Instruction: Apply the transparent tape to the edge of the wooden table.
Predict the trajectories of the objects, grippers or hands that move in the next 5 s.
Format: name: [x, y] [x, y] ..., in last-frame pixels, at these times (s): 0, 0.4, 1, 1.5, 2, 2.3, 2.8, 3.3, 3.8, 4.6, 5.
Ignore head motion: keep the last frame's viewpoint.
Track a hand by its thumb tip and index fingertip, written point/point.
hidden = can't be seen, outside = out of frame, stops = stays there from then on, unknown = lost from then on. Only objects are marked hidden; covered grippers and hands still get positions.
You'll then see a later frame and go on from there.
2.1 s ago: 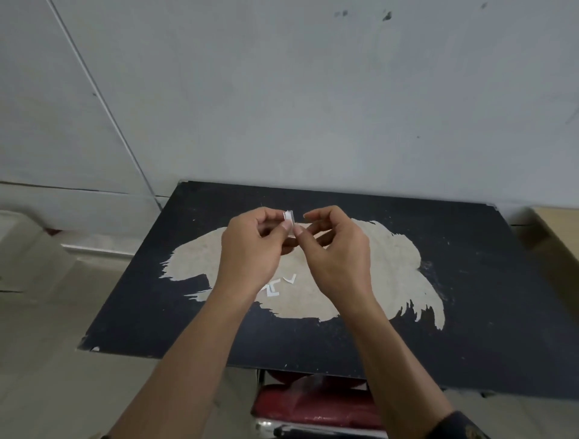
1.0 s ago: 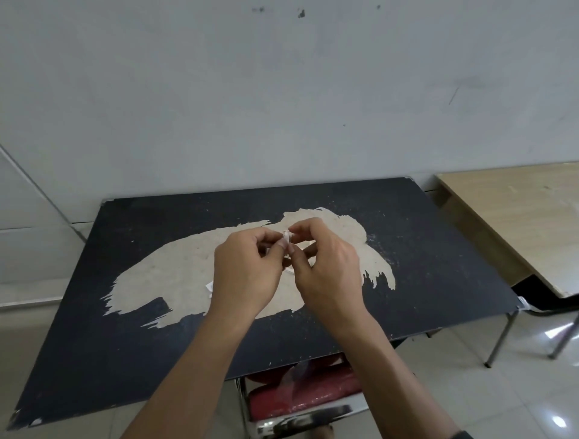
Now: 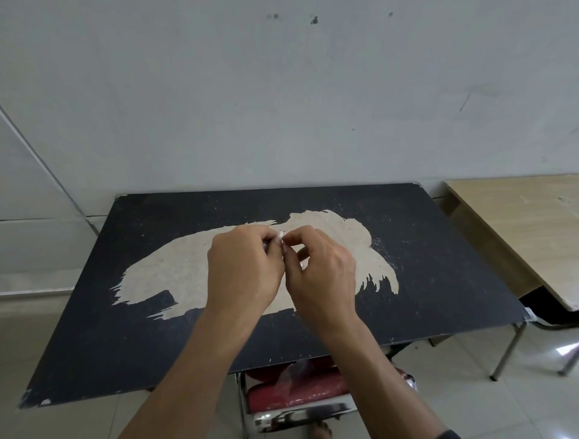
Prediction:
transparent L-shaped corner tape: [280, 236] [283, 239] [280, 237] [267, 237] [260, 236] [257, 232] [257, 234] [253, 232] [235, 221] [322, 199] [328, 195]
left hand: [275, 230]/[283, 232] [275, 234]/[286, 236] [276, 235]/[275, 230] [265, 234]/[265, 231] [256, 233]/[258, 231] [256, 227]/[258, 232] [253, 228]/[255, 234] [250, 227]/[253, 236] [231, 216]/[234, 227] [323, 195]/[323, 203] [328, 193]/[326, 197]
right hand: [286, 242]/[285, 241] [288, 242]/[283, 240] [293, 239]/[292, 236] [275, 241]/[274, 221] [269, 241]/[263, 229] [266, 235]/[261, 222] [269, 235]/[261, 234] [263, 233]/[256, 234] [246, 219]/[245, 226] [328, 196]/[325, 199] [335, 193]/[334, 198]

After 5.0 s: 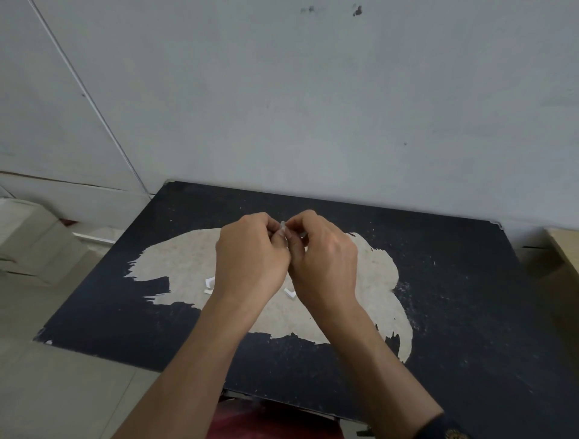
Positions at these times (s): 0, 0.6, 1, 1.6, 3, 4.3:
transparent L-shaped corner tape: [282, 227] [280, 227] [276, 227] [286, 225] [288, 191] [240, 284]
white L-shaped backing paper: hidden hidden hidden hidden [293, 201] [279, 299]
left hand: [280, 225]/[283, 228] [279, 223]/[281, 230] [276, 222]/[278, 227] [284, 222]/[288, 224] [280, 192]/[289, 192] [239, 288]/[237, 284]
right hand: [293, 227]/[290, 232] [291, 228]/[290, 233] [289, 226]/[282, 229] [294, 224]/[295, 229] [296, 187]/[299, 191] [280, 310]/[281, 312]

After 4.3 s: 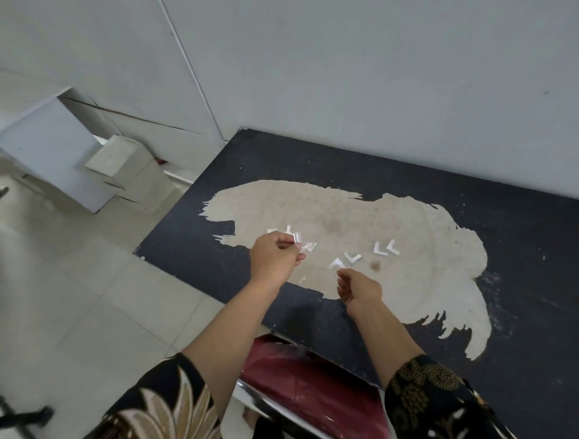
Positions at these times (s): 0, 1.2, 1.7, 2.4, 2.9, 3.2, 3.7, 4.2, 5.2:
transparent L-shaped corner tape: [299, 242] [277, 247] outside hidden hidden hidden hidden hidden hidden
white L-shaped backing paper: [337, 263] [304, 259] [304, 259] hidden hidden hidden hidden hidden hidden
left hand: [299, 245]/[296, 241] [278, 251]/[278, 242] outside unknown
right hand: [337, 275]/[337, 276] [324, 262]/[324, 260] outside unknown

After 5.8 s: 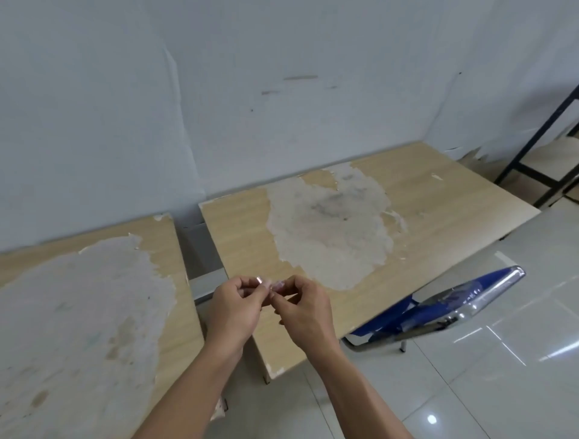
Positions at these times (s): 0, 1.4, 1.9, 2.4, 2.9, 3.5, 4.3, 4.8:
transparent L-shaped corner tape: [269, 284] [240, 251] [248, 285] [258, 342] [256, 364] [268, 374] stops
left hand: [270, 279]/[268, 284] [238, 256]/[236, 253] [245, 290]/[242, 288] [259, 346]/[257, 345] [257, 367]/[255, 370] [272, 376]/[267, 381] stops
right hand: [266, 290]/[272, 295] [247, 256]/[251, 259] [257, 288]/[258, 293] [271, 342]/[272, 339] [269, 363]/[270, 362] [278, 375]/[282, 374] [281, 375]/[285, 373] [285, 374]/[285, 371]

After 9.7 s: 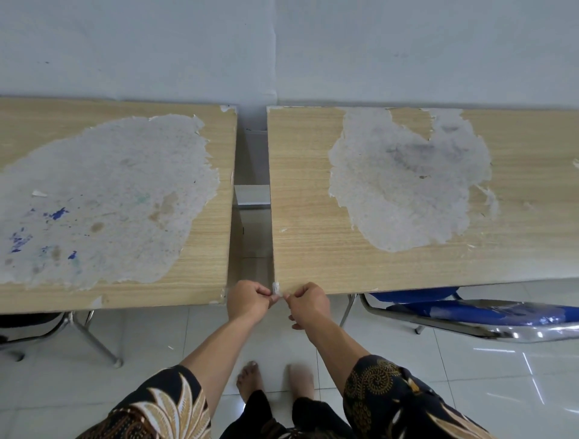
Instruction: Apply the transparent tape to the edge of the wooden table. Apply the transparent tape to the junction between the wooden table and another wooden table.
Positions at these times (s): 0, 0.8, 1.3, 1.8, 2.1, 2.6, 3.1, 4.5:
transparent L-shaped corner tape: [277, 291] [247, 313] [221, 333] hidden hidden hidden hidden hidden
left hand: [283, 296]/[274, 297] [192, 287]/[177, 276] outside outside outside outside outside outside
right hand: [287, 293]/[295, 297] [223, 277]/[233, 255] outside outside outside outside outside outside

